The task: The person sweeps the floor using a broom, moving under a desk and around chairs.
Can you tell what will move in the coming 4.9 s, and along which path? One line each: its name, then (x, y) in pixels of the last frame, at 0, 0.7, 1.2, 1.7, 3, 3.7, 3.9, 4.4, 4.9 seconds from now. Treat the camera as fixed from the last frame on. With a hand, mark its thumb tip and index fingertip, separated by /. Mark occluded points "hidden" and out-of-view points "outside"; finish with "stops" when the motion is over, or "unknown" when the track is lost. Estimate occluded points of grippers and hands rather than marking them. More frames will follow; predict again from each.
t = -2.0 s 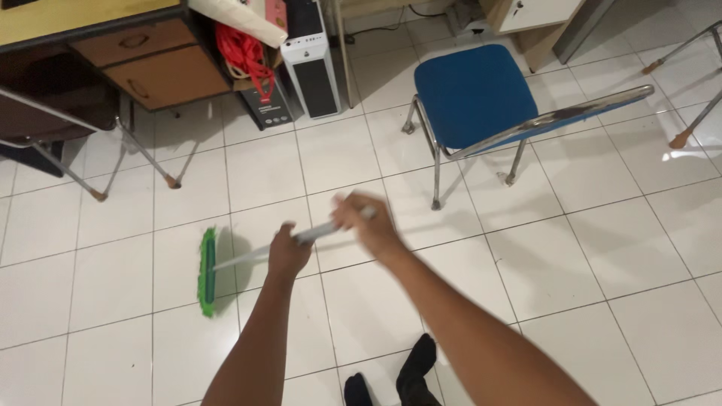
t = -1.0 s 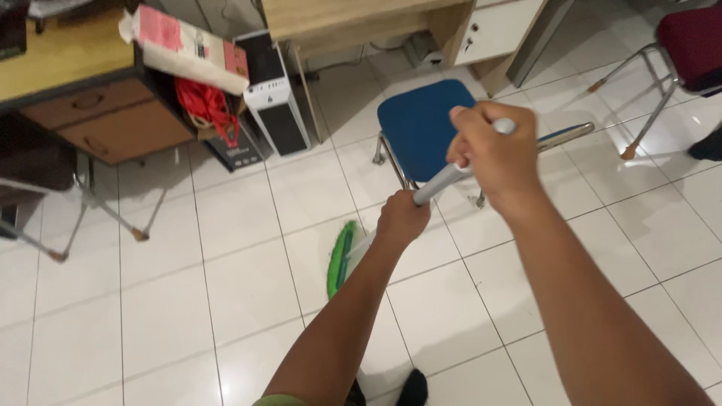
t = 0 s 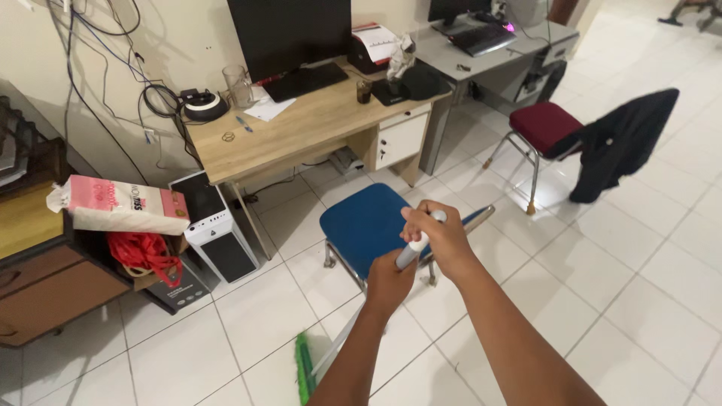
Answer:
green broom with gray handle: (357, 318) (423, 285) (416, 292) (400, 273) (317, 211) (313, 191) (314, 176) (304, 176) (311, 177)
blue chair with chrome frame: (381, 237) (418, 223) (416, 229) (411, 218) (334, 173) (326, 148) (328, 142) (334, 144) (249, 150)
left hand: (415, 256)/(411, 262) (455, 248)/(456, 254) (448, 261)/(447, 263) (450, 255)/(439, 253) (334, 198)/(331, 196) (319, 184)/(314, 180) (318, 171)/(310, 160) (309, 167)/(307, 166) (317, 168)/(317, 175)
right hand: (407, 211)/(421, 230) (455, 244)/(454, 238) (453, 248)/(480, 229) (452, 236)/(465, 231) (351, 187)/(379, 187) (331, 161)/(361, 164) (331, 152)/(357, 154) (336, 154)/(362, 156) (322, 81)/(308, 81)

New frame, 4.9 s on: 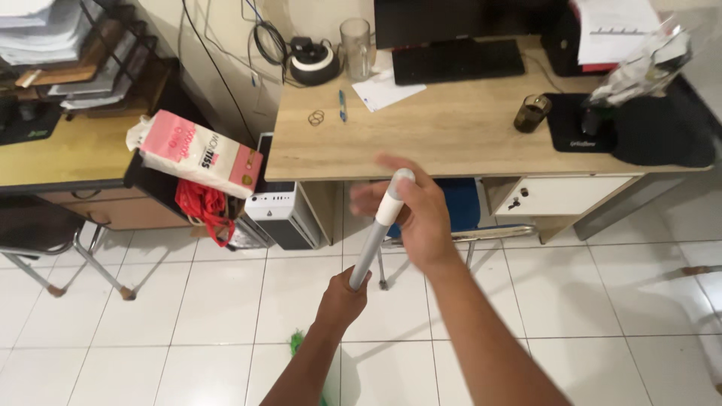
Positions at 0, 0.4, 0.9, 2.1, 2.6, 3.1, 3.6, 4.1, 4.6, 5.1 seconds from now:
green broom with gray handle: (353, 285) (266, 361) (171, 392) outside (78, 404) (153, 375) outside outside outside outside
left hand: (368, 276)/(366, 281) (301, 336)/(307, 335) (244, 365)/(239, 342) outside (166, 385)/(166, 375) (242, 351)/(243, 357) outside/(326, 405) outside (225, 394)/(223, 394) outside
right hand: (406, 188)/(384, 168) (335, 285)/(341, 299) outside outside outside outside outside outside outside outside

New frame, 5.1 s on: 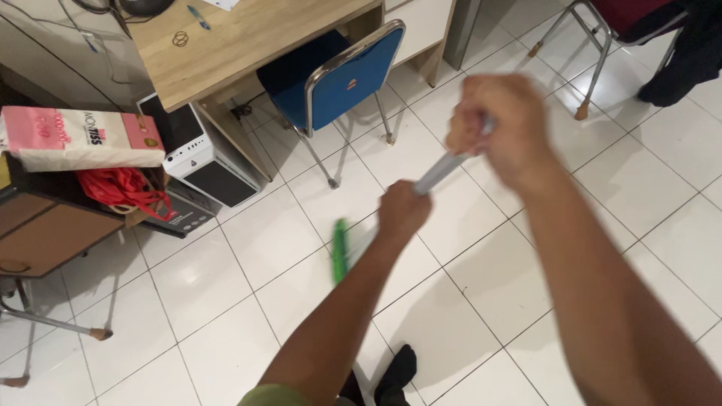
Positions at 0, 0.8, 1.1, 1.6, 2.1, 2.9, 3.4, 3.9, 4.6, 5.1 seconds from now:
green broom with gray handle: (389, 219) (305, 142) (283, 90) (274, 93) (292, 123) (359, 217) (431, 229) (278, 293) (351, 285) (498, 296)
left hand: (424, 193)/(423, 195) (343, 138)/(345, 139) (319, 92)/(315, 107) (307, 116)/(302, 119) (325, 137)/(323, 144) (393, 207)/(391, 207) (446, 215)/(442, 218) (327, 250)/(329, 249) (398, 254)/(395, 256) (532, 252)/(511, 275)
right hand: (476, 96)/(483, 126) (349, 56)/(353, 73) (306, 89)/(316, 99) (273, 94)/(274, 104) (310, 138)/(313, 147) (422, 163)/(429, 187) (427, 181)/(448, 205) (345, 204)/(352, 222) (435, 215)/(437, 243) (561, 244)/(569, 275)

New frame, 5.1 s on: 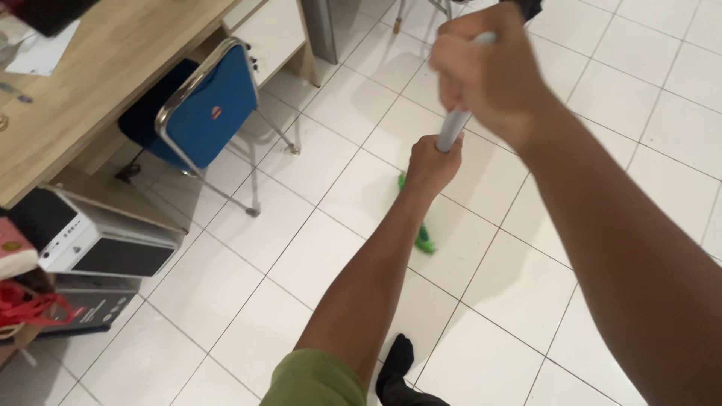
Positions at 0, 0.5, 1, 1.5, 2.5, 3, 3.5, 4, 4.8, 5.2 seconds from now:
green broom with gray handle: (438, 160) (343, 192) (270, 256) (418, 149) (301, 110) (427, 108) (431, 67) (381, 70) (459, 17) (365, 19)
left hand: (461, 134)/(452, 164) (371, 168)/(368, 180) (301, 239)/(295, 238) (443, 137)/(445, 140) (346, 117)/(349, 122) (468, 118)/(467, 126) (467, 77)/(462, 86) (409, 90)/(409, 94) (500, 25)/(500, 32) (391, 44)/(390, 46)
right hand: (452, 48)/(461, 63) (417, 19)/(437, 56) (312, 188)/(315, 203) (473, 13)/(488, 37) (369, 38)/(369, 56) outside outside (461, 27)/(462, 42) outside outside

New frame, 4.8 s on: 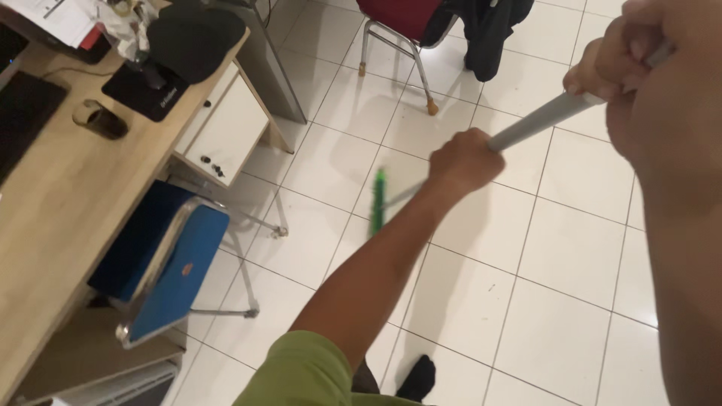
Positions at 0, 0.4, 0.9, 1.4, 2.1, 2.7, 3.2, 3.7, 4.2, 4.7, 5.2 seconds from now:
green broom with gray handle: (440, 176) (300, 151) (310, 147) (434, 120) (627, 114) (675, 317) (596, 324) (646, 259) outside (716, 285) (716, 292)
left hand: (495, 155)/(494, 157) (342, 157)/(342, 157) (351, 152)/(354, 154) (475, 116)/(476, 124) (716, 92)/(698, 105) outside outside/(685, 246) outside outside outside outside
right hand: (633, 9)/(647, 65) (392, 89)/(382, 104) (383, 77)/(384, 93) outside/(503, 2) outside (679, 291)/(651, 302) (578, 302)/(569, 310) (629, 236)/(620, 242) outside/(705, 142) (678, 270)/(669, 283) (691, 261)/(680, 266)

